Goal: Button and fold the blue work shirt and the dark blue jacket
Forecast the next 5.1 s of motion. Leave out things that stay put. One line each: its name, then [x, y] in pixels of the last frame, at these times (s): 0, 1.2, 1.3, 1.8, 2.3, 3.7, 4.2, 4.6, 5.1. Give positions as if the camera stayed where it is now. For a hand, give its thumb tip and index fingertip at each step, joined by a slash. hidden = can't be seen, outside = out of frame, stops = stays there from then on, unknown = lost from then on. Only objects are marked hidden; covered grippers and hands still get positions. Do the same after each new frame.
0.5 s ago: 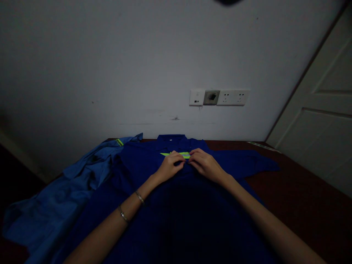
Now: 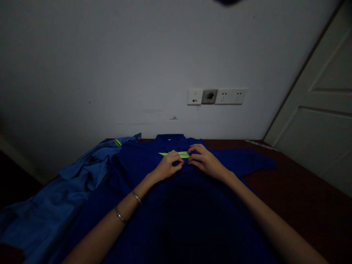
left hand: [182, 164]/[184, 165] [181, 161]/[182, 162] [182, 161]/[182, 162] [182, 161]/[182, 163] [182, 160]/[183, 159] [180, 160]/[182, 161] [174, 155]/[175, 156] [179, 155]/[179, 156] [185, 162]/[183, 158]
right hand: [191, 163]/[189, 163] [185, 159]/[186, 161] [186, 159]/[187, 161] [188, 158]/[188, 161] [188, 159]/[187, 160] [189, 160]/[188, 162] [199, 151]/[199, 153] [192, 157]/[190, 158] [191, 161]/[187, 161]

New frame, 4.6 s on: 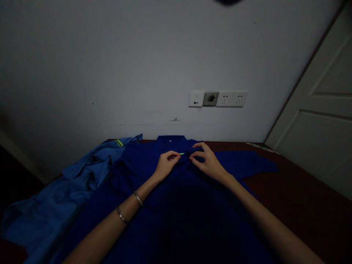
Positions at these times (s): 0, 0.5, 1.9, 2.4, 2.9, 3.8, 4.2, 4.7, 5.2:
dark blue jacket with reflective stripe: [173, 195] [174, 195] hidden [168, 201] [164, 200] stops
left hand: [180, 157]/[180, 157] [186, 163]/[184, 160] unknown
right hand: [193, 158]/[191, 159] [191, 163]/[188, 163] [207, 148]/[202, 148] [196, 158]/[191, 159] [160, 166]/[157, 167] [147, 167]/[149, 171] [149, 166]/[150, 170] [148, 165]/[149, 169] [143, 167]/[147, 165]

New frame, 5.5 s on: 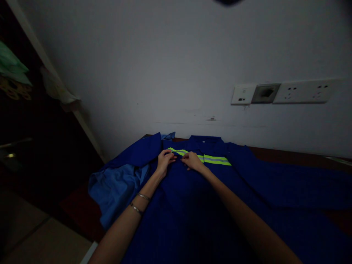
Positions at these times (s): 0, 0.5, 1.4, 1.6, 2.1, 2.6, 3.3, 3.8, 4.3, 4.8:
left hand: [173, 155]/[172, 152] [180, 164]/[182, 163] [181, 161]/[179, 164] [180, 162]/[178, 164] [180, 160]/[177, 165] [174, 153]/[176, 159] [174, 157]/[176, 158] [179, 162]/[181, 161] stops

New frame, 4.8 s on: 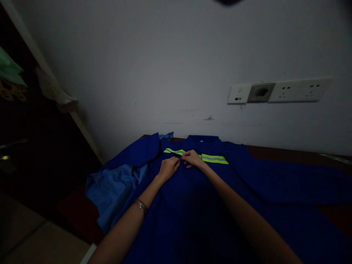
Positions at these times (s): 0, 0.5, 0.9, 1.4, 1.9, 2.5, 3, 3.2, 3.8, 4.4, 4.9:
dark blue jacket with reflective stripe: [197, 199] [197, 198] [198, 199] [198, 199] [202, 200] [202, 195] stops
left hand: [179, 163]/[180, 163] [178, 162]/[178, 165] [188, 171]/[185, 177] [188, 170]/[185, 177] [193, 168]/[191, 175] [201, 161]/[201, 163] [201, 161]/[201, 165] [201, 162]/[201, 165] [203, 159]/[201, 164] [206, 162]/[201, 166] [203, 163]/[201, 164]
right hand: [181, 159]/[181, 160] [181, 155]/[182, 156] [191, 142]/[189, 144] [224, 165]/[223, 167] [221, 166]/[220, 167] [220, 166]/[218, 168] [210, 164]/[208, 164] [207, 163]/[207, 166] [206, 162]/[205, 165] [208, 161]/[205, 161] [207, 159]/[206, 158]

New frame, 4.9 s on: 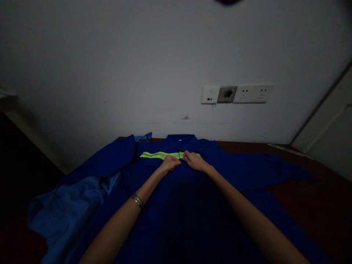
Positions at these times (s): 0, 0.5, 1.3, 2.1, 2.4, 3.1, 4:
right hand: [184, 159]/[183, 158] [183, 160]/[183, 159] [184, 166]/[185, 165] [187, 165]/[187, 164] [187, 165]/[188, 164] [187, 159]/[192, 161] [219, 163]/[212, 163]

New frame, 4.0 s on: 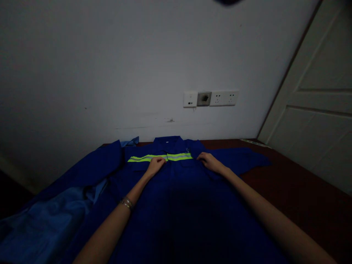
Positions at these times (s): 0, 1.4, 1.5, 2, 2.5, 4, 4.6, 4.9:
left hand: [164, 160]/[166, 164] [194, 164]/[193, 164] [194, 165]/[193, 165] [193, 165]/[193, 165] [194, 164]/[193, 164] [193, 160]/[193, 161] stops

